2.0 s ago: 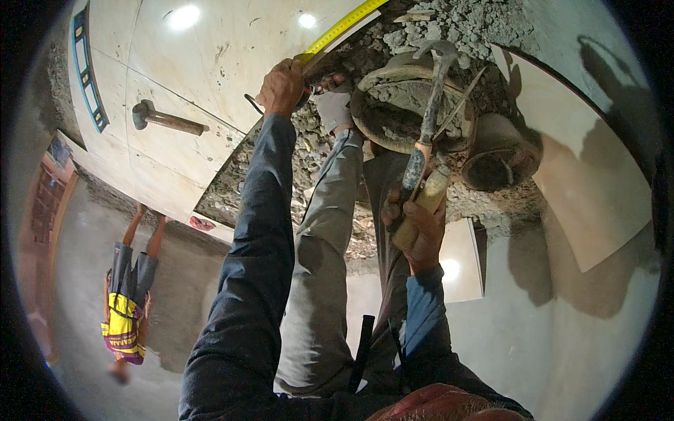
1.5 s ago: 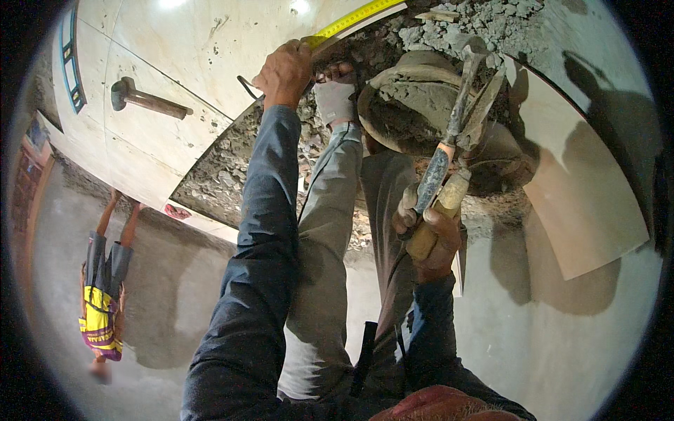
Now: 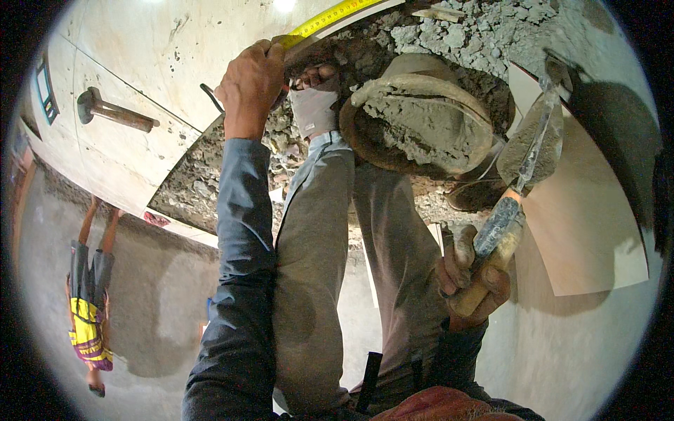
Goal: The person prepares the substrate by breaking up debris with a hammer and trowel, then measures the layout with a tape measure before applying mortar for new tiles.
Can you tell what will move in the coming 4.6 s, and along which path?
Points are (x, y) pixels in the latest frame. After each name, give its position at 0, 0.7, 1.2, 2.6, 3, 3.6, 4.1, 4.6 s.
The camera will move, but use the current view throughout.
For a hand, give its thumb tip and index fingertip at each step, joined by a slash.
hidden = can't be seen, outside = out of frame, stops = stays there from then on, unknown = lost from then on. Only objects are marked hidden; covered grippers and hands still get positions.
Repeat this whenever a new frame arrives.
orange and black tape measure with yellow blade: (277, 86) (201, 51) outside outside outside outside stops
claw hammer with orange and black grip: (520, 181) (504, 153) (506, 152) (513, 124) (533, 106) hidden hidden hidden
trowel with wooden handle: (519, 179) (523, 166) (530, 158) (537, 145) (562, 118) hidden hidden hidden
left hand: (277, 44)/(272, 49) (198, 18)/(208, 16) unknown
right hand: (495, 270)/(485, 217) (472, 264)/(479, 212) (483, 264)/(488, 212) (497, 250)/(488, 217) (521, 195)/(545, 167) unknown

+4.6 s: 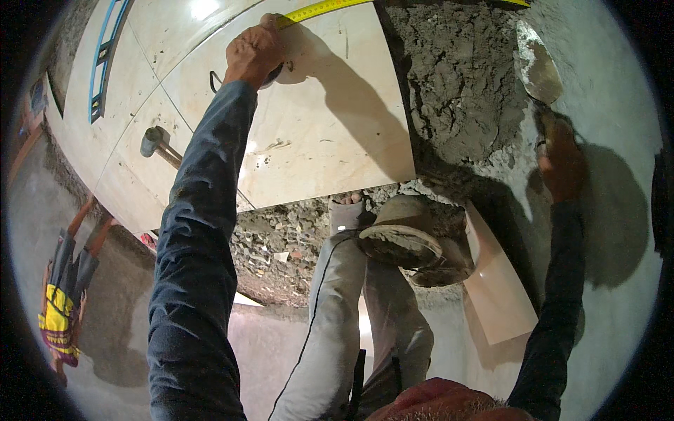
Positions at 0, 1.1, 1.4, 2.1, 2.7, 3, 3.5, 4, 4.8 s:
orange and black tape measure with yellow blade: (270, 69) (283, 127) (287, 192) (317, 206) (318, 208) (322, 203) (316, 204) (318, 204) (271, 280)
claw hammer with orange and black grip: (540, 124) (436, 240) (346, 258) (372, 240) (373, 242) (372, 242) (356, 247) (358, 245) (413, 325)
trowel with wooden handle: (542, 84) (465, 247) (369, 261) (389, 249) (391, 248) (390, 249) (376, 250) (377, 248) (430, 331)
left hand: (276, 36)/(270, 26) (291, 93)/(292, 100) (293, 174)/(297, 164) (331, 183)/(333, 185) (332, 187)/(333, 185) (331, 183)/(329, 177) (333, 186)/(331, 175) (334, 187)/(334, 177) (271, 258)/(275, 260)
right hand: (550, 146)/(561, 119) (433, 286)/(440, 263) (356, 312)/(361, 281) (370, 290)/(379, 263) (373, 295)/(378, 264) (371, 296)/(376, 265) (363, 294)/(365, 270) (366, 290)/(367, 265) (412, 369)/(421, 346)

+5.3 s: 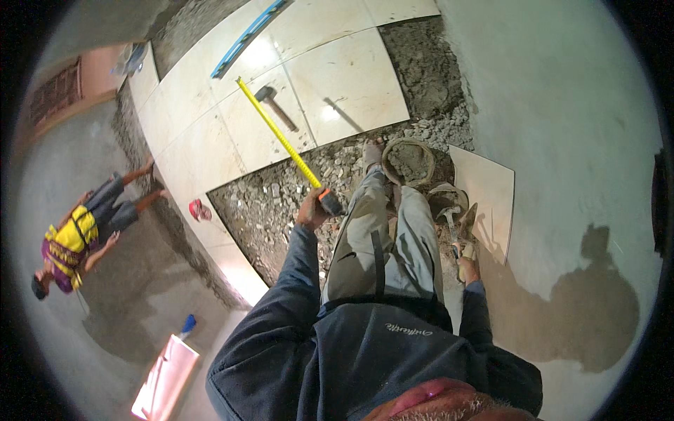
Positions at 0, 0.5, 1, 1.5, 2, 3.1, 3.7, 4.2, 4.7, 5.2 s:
orange and black tape measure with yellow blade: (330, 202) (303, 239) (220, 250) (160, 281) (134, 289) hidden hidden hidden hidden hidden
claw hammer with orange and black grip: (453, 232) (467, 240) hidden hidden hidden (355, 298) (377, 322) (367, 307) (287, 321) (322, 282)
trowel with wooden handle: (467, 232) (475, 234) (476, 243) (436, 263) (391, 282) (358, 305) (379, 324) (363, 318) (285, 320) (377, 312)
left hand: (320, 187)/(327, 190) (288, 232)/(293, 231) (206, 252)/(212, 247) (155, 291)/(155, 282) (129, 295)/(130, 286) (237, 285)/(241, 281) (249, 311)/(252, 308) (251, 310)/(253, 306) (280, 324)/(290, 325) (321, 297)/(317, 295)
right hand: (459, 259)/(462, 250) (470, 258)/(486, 243) (470, 261)/(480, 252) (411, 294)/(417, 289) (380, 300)/(380, 297) (348, 315)/(352, 314) (373, 331)/(378, 330) (352, 331)/(368, 325) (280, 339)/(288, 325) (369, 317)/(371, 315)

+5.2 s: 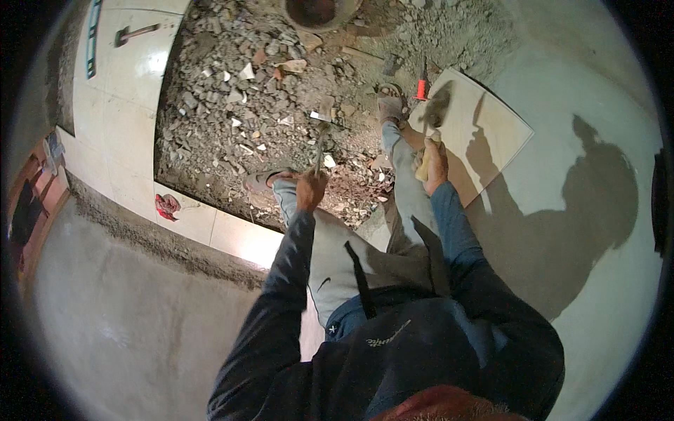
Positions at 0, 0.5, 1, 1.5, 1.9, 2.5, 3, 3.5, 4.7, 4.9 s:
claw hammer with orange and black grip: (319, 155) (365, 62) (374, 67) (413, 73) (398, 75) (404, 51) (390, 53) stops
trowel with wooden handle: (434, 124) (420, 111) (418, 105) (430, 100) (428, 99) (412, 108) (387, 116) (376, 109) hidden hidden
small steel sledgehammer with wooden handle: (377, 60) (377, 60) (377, 60) (423, 65) (410, 72) (384, 57) (326, 170) (322, 177) (296, 171) (298, 168)
chisel with red-orange grip: (422, 83) (422, 83) (422, 83) (422, 83) (422, 83) (422, 83) (422, 83) (422, 83) (418, 81) (400, 65)
left hand: (326, 173)/(320, 177) (365, 64)/(364, 54) (370, 76)/(367, 69) (422, 73)/(430, 75) (412, 82)/(408, 82) (388, 68)/(382, 62) (333, 188)/(330, 192) (327, 194)/(319, 195) (299, 191)/(292, 188) (299, 188)/(294, 186)
right hand: (426, 140)/(429, 140) (411, 130)/(411, 131) (410, 120)/(409, 123) (420, 118)/(418, 120) (418, 120)/(417, 121) (408, 132)/(405, 132) (381, 141)/(384, 140) (371, 128)/(377, 124) (414, 80)/(421, 80) (398, 56)/(401, 61)

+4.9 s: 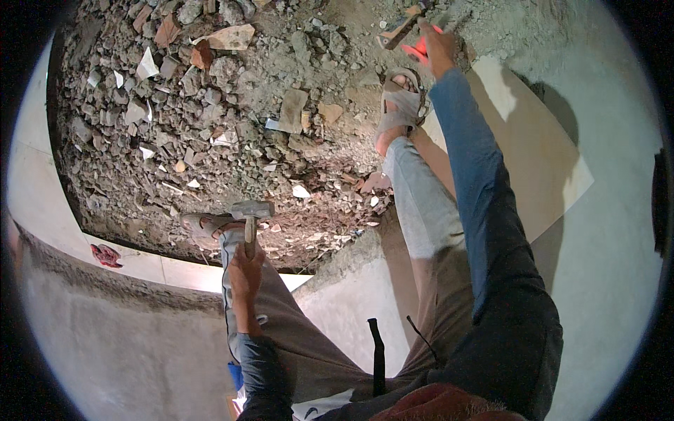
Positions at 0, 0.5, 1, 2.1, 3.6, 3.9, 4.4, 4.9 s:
claw hammer with orange and black grip: (406, 23) (404, 24) (320, 111) (179, 276) (186, 291) (186, 291) (186, 291) hidden
small steel sledgehammer with wooden handle: (252, 223) (245, 235) (255, 227) hidden (241, 264) (214, 319) (153, 393) hidden
chisel with red-orange grip: (430, 40) (407, 34) (332, 153) (184, 278) (170, 272) (180, 380) outside hidden
left hand: (260, 254)/(250, 249) (258, 263)/(246, 260) (261, 263)/(253, 259) (236, 288)/(240, 281) (246, 291)/(245, 283) (224, 356)/(228, 340) outside/(195, 418) unknown
right hand: (420, 23)/(421, 32) (396, 20)/(398, 26) (329, 128)/(335, 112) (195, 266)/(186, 258) (185, 258)/(184, 238) (201, 348)/(208, 322) outside/(195, 417) (441, 167)/(464, 123)

